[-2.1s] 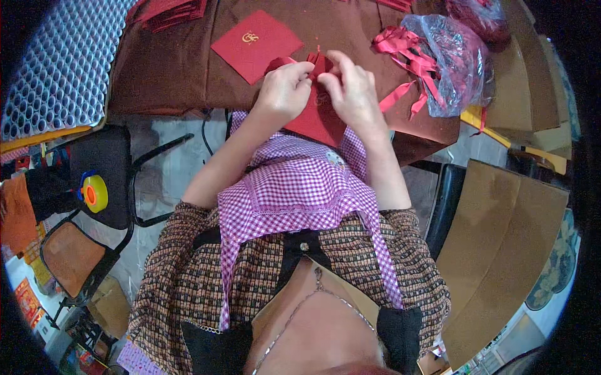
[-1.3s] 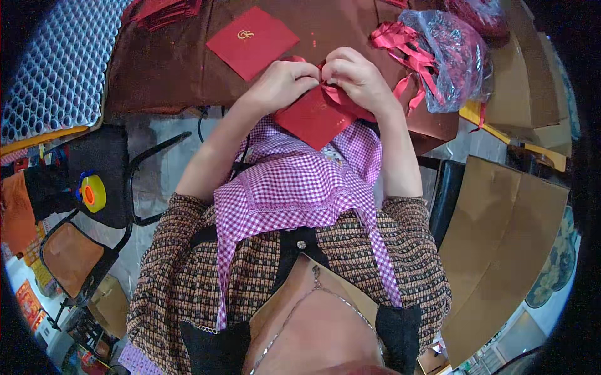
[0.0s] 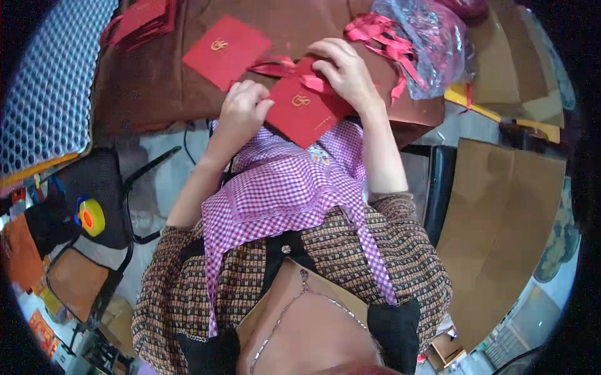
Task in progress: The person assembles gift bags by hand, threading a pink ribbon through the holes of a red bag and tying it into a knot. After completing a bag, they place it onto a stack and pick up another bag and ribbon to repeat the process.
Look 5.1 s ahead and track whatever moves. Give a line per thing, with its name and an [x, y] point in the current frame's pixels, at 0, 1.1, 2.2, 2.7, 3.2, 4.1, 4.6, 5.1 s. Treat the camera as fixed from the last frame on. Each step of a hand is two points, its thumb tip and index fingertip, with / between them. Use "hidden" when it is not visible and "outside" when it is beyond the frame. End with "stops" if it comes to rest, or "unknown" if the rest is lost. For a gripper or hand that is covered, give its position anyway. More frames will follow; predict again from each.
red gift bag with gold logo: [305, 103] [299, 103] [311, 87] [312, 86] stops
pink satin ribbon: [296, 74] [275, 72] [281, 66] stops
left hand: [270, 103]/[263, 97] [262, 103]/[261, 96] [279, 98]/[277, 86] [283, 99]/[283, 89] [282, 99]/[281, 89] stops
right hand: [320, 64]/[319, 55] [334, 91]/[329, 84] [293, 96]/[300, 94] [294, 96]/[299, 96] [294, 96]/[300, 96] [290, 100]/[295, 99] [302, 92]/[307, 91] [294, 95]/[300, 94]

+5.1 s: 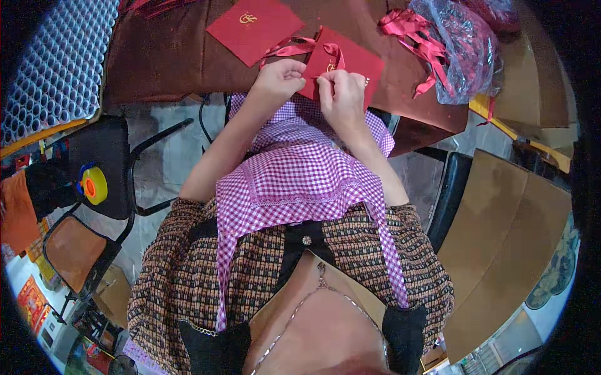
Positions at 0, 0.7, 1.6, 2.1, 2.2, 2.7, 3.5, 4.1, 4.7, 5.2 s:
red gift bag with gold logo: [341, 68] [341, 69] [346, 70] [345, 74] [344, 75] [343, 76] [344, 74] [345, 74] [345, 75] [341, 93]
pink satin ribbon: [311, 46] [311, 46] [323, 43] [323, 42] [323, 42] [321, 42] [320, 42] [321, 43] [321, 42] [337, 48]
left hand: [306, 80]/[306, 68] [305, 81]/[311, 70] [309, 75]/[319, 65] [307, 68]/[315, 57] [307, 71]/[314, 60] [307, 68]/[313, 61] [310, 69]/[316, 62] [308, 68]/[311, 62] [309, 66]/[313, 60] [317, 63]/[322, 57]
right hand: [320, 79]/[327, 80] [321, 82]/[327, 81] [334, 83]/[340, 81] [326, 75]/[332, 74] [325, 75]/[331, 74] [320, 75]/[325, 74] [323, 76]/[329, 76] [320, 79]/[326, 78] [319, 79]/[325, 78] [353, 55]/[354, 50]

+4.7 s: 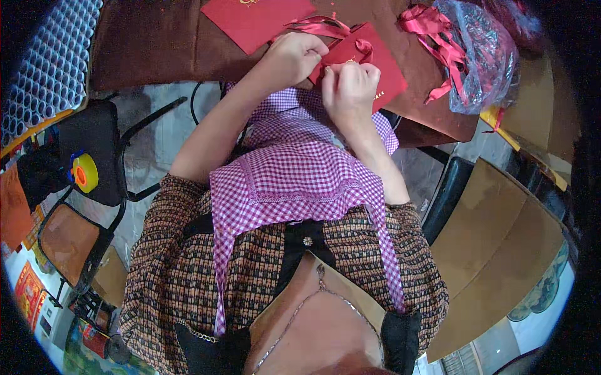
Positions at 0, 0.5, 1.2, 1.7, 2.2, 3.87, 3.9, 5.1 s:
red gift bag with gold logo: [357, 69] [351, 90] [352, 99] [342, 96] [333, 97] [351, 90] stops
pink satin ribbon: [334, 31] [353, 40] [357, 50] [354, 44] [349, 45] stops
left hand: [318, 55]/[322, 49] [329, 54]/[334, 48] [327, 76]/[337, 65] [324, 55]/[336, 57] [320, 54]/[330, 55] [320, 66]/[322, 58] [321, 66]/[322, 59] [320, 58]/[323, 52]
right hand: [328, 71]/[335, 71] [369, 51]/[371, 46] [375, 59]/[374, 56] [369, 52]/[368, 52] [350, 64]/[356, 64] [332, 71]/[342, 72] stops

